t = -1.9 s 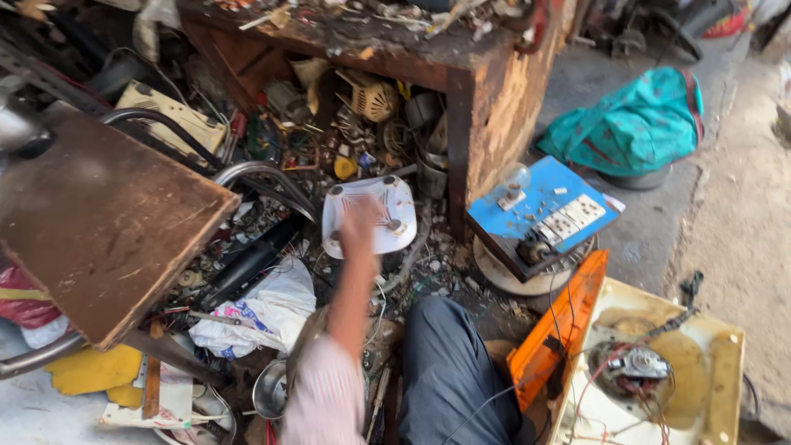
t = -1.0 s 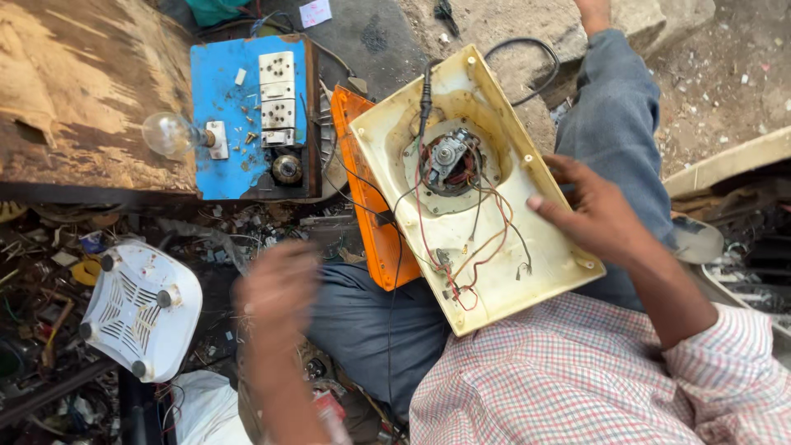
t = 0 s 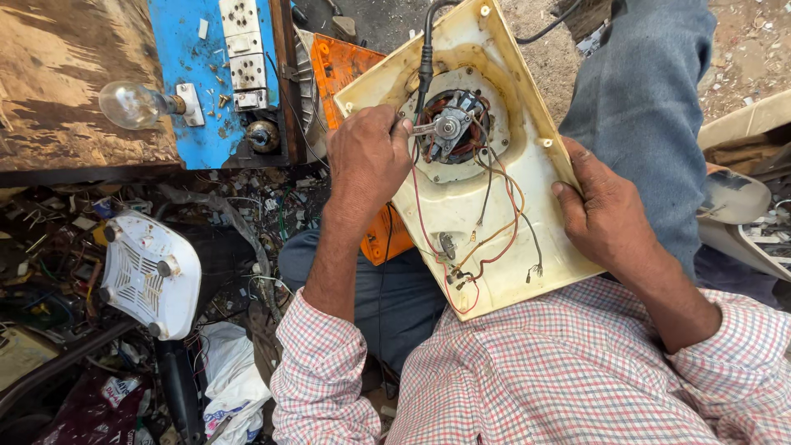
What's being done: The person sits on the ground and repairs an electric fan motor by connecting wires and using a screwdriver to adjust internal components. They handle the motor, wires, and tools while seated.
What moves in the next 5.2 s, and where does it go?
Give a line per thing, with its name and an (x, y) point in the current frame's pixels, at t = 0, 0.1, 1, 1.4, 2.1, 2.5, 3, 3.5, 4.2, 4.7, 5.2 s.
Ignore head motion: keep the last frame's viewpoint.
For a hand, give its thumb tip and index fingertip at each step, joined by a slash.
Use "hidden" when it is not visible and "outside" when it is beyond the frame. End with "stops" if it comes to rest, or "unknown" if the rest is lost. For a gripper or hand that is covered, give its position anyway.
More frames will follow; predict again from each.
steel wrench: (423, 130) (424, 128) (426, 134) (427, 143) (447, 131) (470, 117) (438, 120) (232, 146) (222, 154) stops
left hand: (407, 124)/(393, 137) (406, 123)/(392, 136) (424, 143)/(396, 149) (426, 155)/(400, 163) (443, 138)/(446, 130) (454, 136)/(450, 127) (448, 120)/(423, 113) (242, 154)/(234, 158) (358, 232)/(346, 221) (368, 239)/(361, 235) (381, 241)/(374, 236)
right hand: (561, 186)/(558, 136) (560, 185)/(557, 136) (560, 186)/(555, 137) (561, 187)/(553, 139) (556, 195)/(559, 143) (555, 197)/(557, 145) (557, 184)/(568, 129) (463, 117)/(473, 103) (461, 132)/(469, 107) (466, 124)/(468, 112) (487, 122)/(457, 118)

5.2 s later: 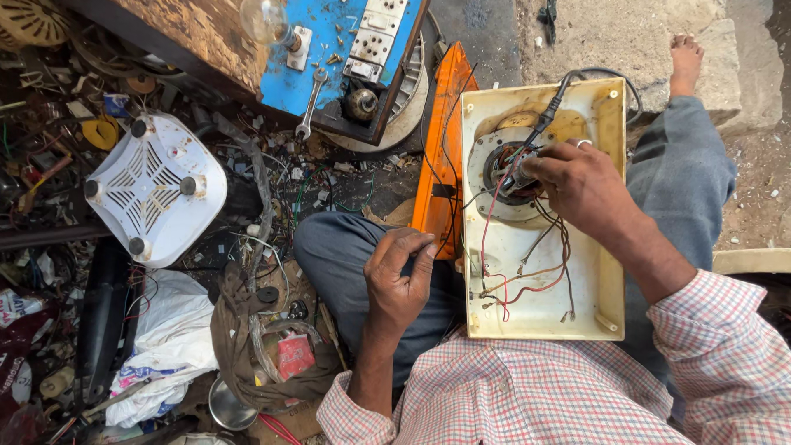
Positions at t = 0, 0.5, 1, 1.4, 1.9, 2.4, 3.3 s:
left hand: (433, 246)/(429, 238) (448, 252)/(444, 243) (446, 254)/(443, 245) (491, 280)/(480, 254) (450, 260)/(446, 251) (467, 278)/(461, 266) (477, 279)/(464, 265)
right hand: (549, 182)/(525, 168) (534, 179)/(523, 165) (528, 174)/(541, 167) (521, 259)/(512, 251) (535, 198)/(532, 190) (538, 174)/(545, 165) (533, 168)/(546, 165)

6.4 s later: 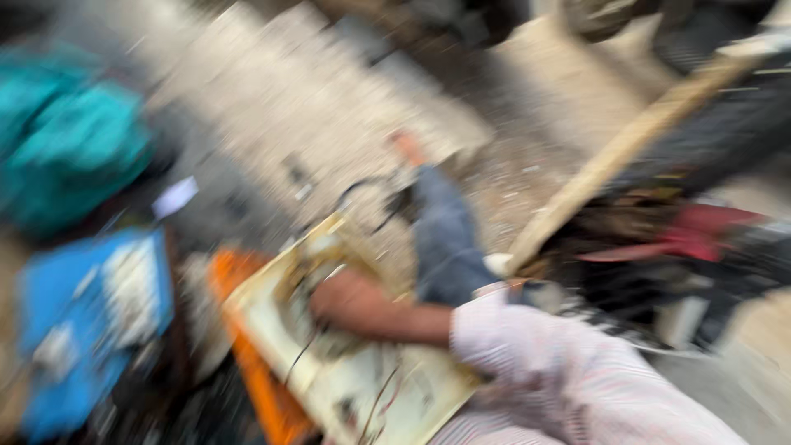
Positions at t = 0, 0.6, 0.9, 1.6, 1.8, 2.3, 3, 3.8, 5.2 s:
cream plastic motor housing with wires: (352, 346) (371, 347) (374, 344) (363, 349) (371, 343) (367, 373) (357, 378) (394, 404) (394, 406)
right hand: (326, 315)/(328, 311) (338, 313)/(340, 300) (348, 306)/(344, 301) (434, 286)/(428, 285) (408, 281)/(401, 285) (350, 257)/(350, 274) (338, 245)/(321, 278) (431, 302)/(415, 307) (412, 304)/(399, 311)

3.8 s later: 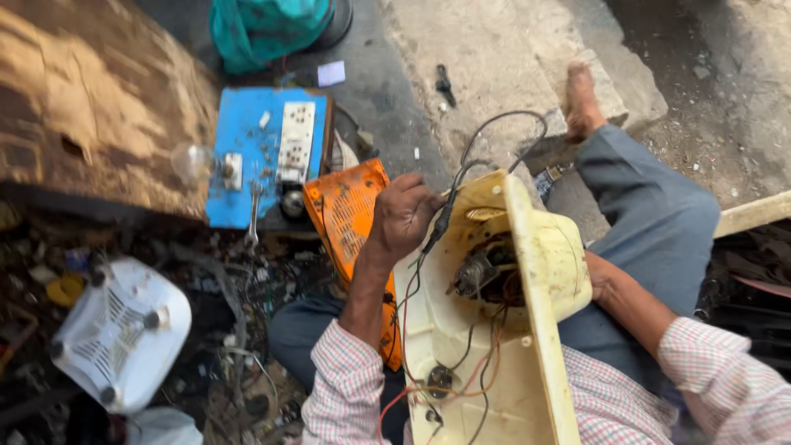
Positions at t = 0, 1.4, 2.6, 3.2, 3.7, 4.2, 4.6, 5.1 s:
left hand: (442, 196)/(433, 202) (451, 197)/(431, 201) (425, 203)/(413, 208) (431, 200)/(414, 206) (438, 198)/(419, 204) (442, 199)/(423, 206) stops
right hand: (541, 250)/(522, 249) (522, 245)/(505, 247) (522, 237)/(500, 239) (506, 230)/(482, 234) (508, 235)/(483, 237) (507, 244)/(485, 247) stops

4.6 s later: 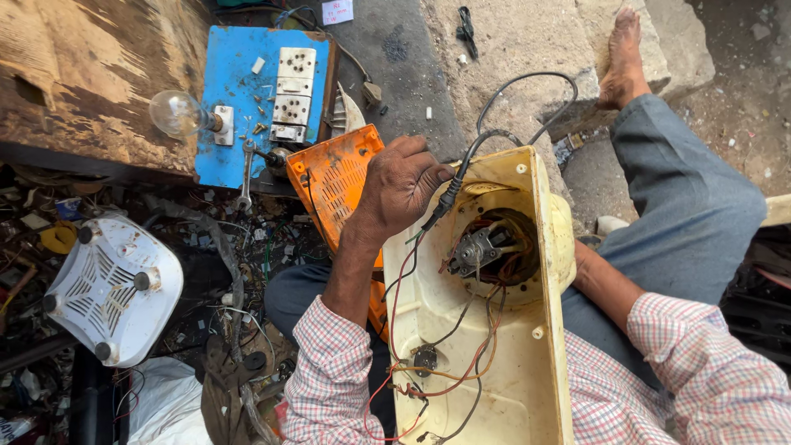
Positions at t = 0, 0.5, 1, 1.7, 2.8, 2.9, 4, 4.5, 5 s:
cream plastic motor housing with wires: (482, 303) (480, 298) (481, 291) (512, 263) (443, 250) (441, 244) (366, 162) (350, 168) (403, 160)
left hand: (454, 171)/(430, 176) (456, 169)/(430, 174) (459, 150)/(430, 162) (497, 141)/(460, 155) (420, 129)/(409, 134) (420, 130)/(408, 136) (547, 293)/(560, 275) (529, 305)/(540, 290) (406, 146)/(416, 127)
right hand: (518, 218)/(492, 220) (519, 216)/(492, 220) (532, 204)/(516, 214) (571, 154)/(540, 167) (622, 245)/(636, 225) (713, 246)/(740, 228) unknown

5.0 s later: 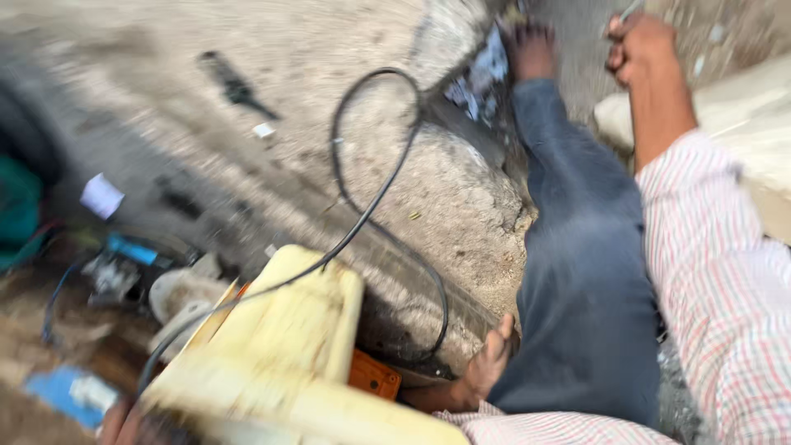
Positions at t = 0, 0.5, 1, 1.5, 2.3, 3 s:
cream plastic motor housing with wires: (278, 365) (428, 438) (435, 440) outside outside outside
green-handled screwdriver: hidden (501, 413) (538, 343) outside outside outside
left hand: (268, 356)/(264, 321) (321, 370)/(313, 363) (328, 373)/(311, 351) outside/(270, 418) outside (195, 420)/outside

